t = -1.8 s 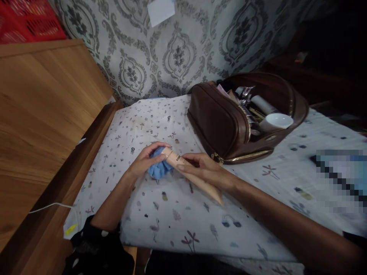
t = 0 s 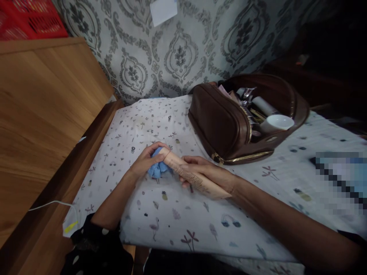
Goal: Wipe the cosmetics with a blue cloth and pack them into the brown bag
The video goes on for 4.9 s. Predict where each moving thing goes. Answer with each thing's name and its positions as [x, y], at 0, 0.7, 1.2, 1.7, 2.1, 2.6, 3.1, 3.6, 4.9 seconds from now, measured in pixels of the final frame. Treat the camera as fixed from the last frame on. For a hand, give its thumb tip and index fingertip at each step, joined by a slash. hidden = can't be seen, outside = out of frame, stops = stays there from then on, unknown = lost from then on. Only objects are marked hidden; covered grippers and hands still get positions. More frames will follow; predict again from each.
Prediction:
blue cloth: [158, 165] [157, 163] [157, 164] [159, 160] [169, 165] [162, 160] [158, 163] [164, 172] [138, 171]
peach cosmetic tube: [194, 175] [190, 180] [188, 175] [188, 171] [187, 169] [180, 177] [172, 176] [175, 160] [161, 169]
left hand: [165, 155]/[167, 151] [163, 157]/[167, 146] [165, 155]/[168, 150] [157, 140]/[162, 141] [170, 149]/[174, 146] [165, 146]/[174, 150] [152, 141]/[156, 155] [176, 154]/[174, 152] [149, 175]/[136, 177]
right hand: [179, 166]/[178, 167] [181, 171]/[172, 166] [177, 171]/[173, 162] [179, 161]/[173, 159] [180, 158]/[181, 155] [177, 161]/[170, 171] [170, 177]/[169, 172] [170, 169]/[173, 171] [176, 167]/[174, 156]

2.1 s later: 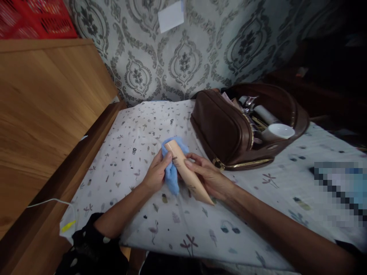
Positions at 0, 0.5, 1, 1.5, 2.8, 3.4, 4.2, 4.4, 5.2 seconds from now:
blue cloth: [171, 168] [165, 162] [160, 165] [166, 175] [139, 172] [175, 170] [159, 171] [173, 168] [149, 167]
peach cosmetic tube: [189, 173] [182, 180] [175, 179] [178, 163] [163, 172] [160, 174] [165, 172] [163, 171] [166, 167]
left hand: [174, 152]/[176, 149] [169, 148]/[176, 153] [155, 143]/[158, 157] [180, 157]/[177, 155] [150, 177]/[137, 178] [187, 180]/[178, 160] [166, 180]/[164, 164] [182, 181]/[182, 163] [160, 174]/[156, 158]
right hand: [183, 162]/[183, 159] [180, 164]/[172, 173] [173, 180]/[171, 175] [173, 171]/[174, 174] [178, 170]/[176, 159] [177, 168]/[185, 170] [172, 179]/[175, 166] unknown

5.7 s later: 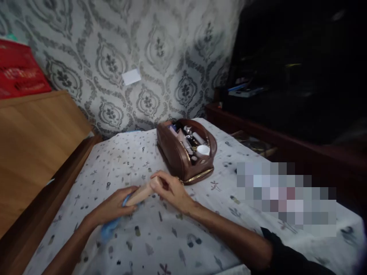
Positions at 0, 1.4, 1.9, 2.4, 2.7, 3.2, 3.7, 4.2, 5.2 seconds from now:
blue cloth: [114, 222] [139, 194] [165, 189] [164, 172] [149, 171] [160, 194] [151, 166] [168, 116] [174, 130]
peach cosmetic tube: [139, 195] [155, 196] [158, 173] [153, 208] [151, 207] [158, 192] [170, 168] [197, 118] [186, 136]
left hand: [137, 204]/[142, 195] [145, 165]/[138, 168] [182, 188]/[175, 189] [148, 174]/[158, 171] [154, 180]/[147, 178] [164, 185]/[165, 185] [143, 144]/[149, 142] [175, 117]/[175, 118] [173, 133]/[178, 128]
right hand: [151, 184]/[152, 183] [182, 211]/[179, 205] [177, 195]/[172, 194] [195, 242]/[170, 237] [183, 250]/[164, 225] [194, 218]/[172, 227] [207, 181]/[192, 176] [217, 128]/[211, 128] [195, 144]/[192, 135]

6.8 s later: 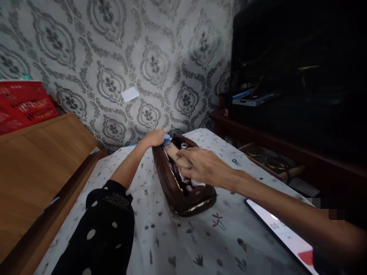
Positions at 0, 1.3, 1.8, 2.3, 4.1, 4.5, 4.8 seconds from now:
blue cloth: [167, 140] [151, 133] [155, 138] [156, 137] [159, 139] hidden hidden
left hand: [160, 140]/[164, 143] [152, 133]/[153, 135] [159, 136]/[159, 138] [158, 134]/[159, 137] [162, 132]/[160, 128] [164, 131]/[167, 122] [166, 137]/[177, 129]
right hand: [180, 165]/[180, 161] [181, 140]/[178, 135] [167, 138]/[169, 140] [164, 136]/[168, 136] [167, 129]/[169, 125] [167, 130]/[169, 128] [170, 135]/[171, 132]

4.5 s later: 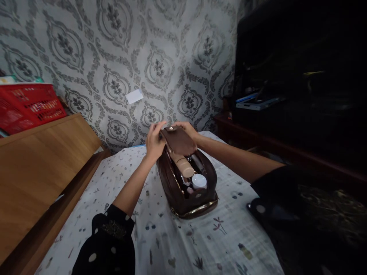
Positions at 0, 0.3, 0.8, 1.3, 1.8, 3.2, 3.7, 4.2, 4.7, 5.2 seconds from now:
blue cloth: hidden hidden hidden hidden hidden [171, 167] [151, 158] [143, 190] stops
left hand: [166, 134]/[170, 125] [168, 140]/[179, 132] [172, 146]/[181, 140] [171, 150]/[177, 142] [174, 150]/[177, 142] [175, 168]/[179, 160] [141, 150]/[143, 146] unknown
right hand: [169, 133]/[172, 131] [173, 138]/[174, 135] [192, 139]/[183, 144] [197, 153]/[186, 148] [194, 175]/[189, 159] [182, 154]/[179, 144] [174, 165]/[180, 149] [174, 166]/[178, 150] [169, 173]/[178, 151] [171, 172]/[179, 151]

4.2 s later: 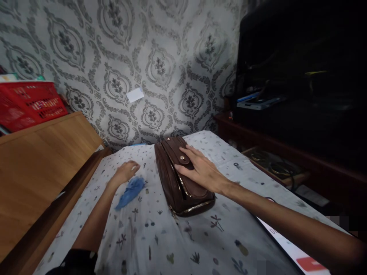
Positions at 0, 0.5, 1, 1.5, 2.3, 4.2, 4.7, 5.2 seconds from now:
right hand: [174, 164]/[178, 148] [169, 171]/[178, 150] [171, 170]/[179, 149] [173, 169]/[181, 148] [172, 171]/[179, 150] stops

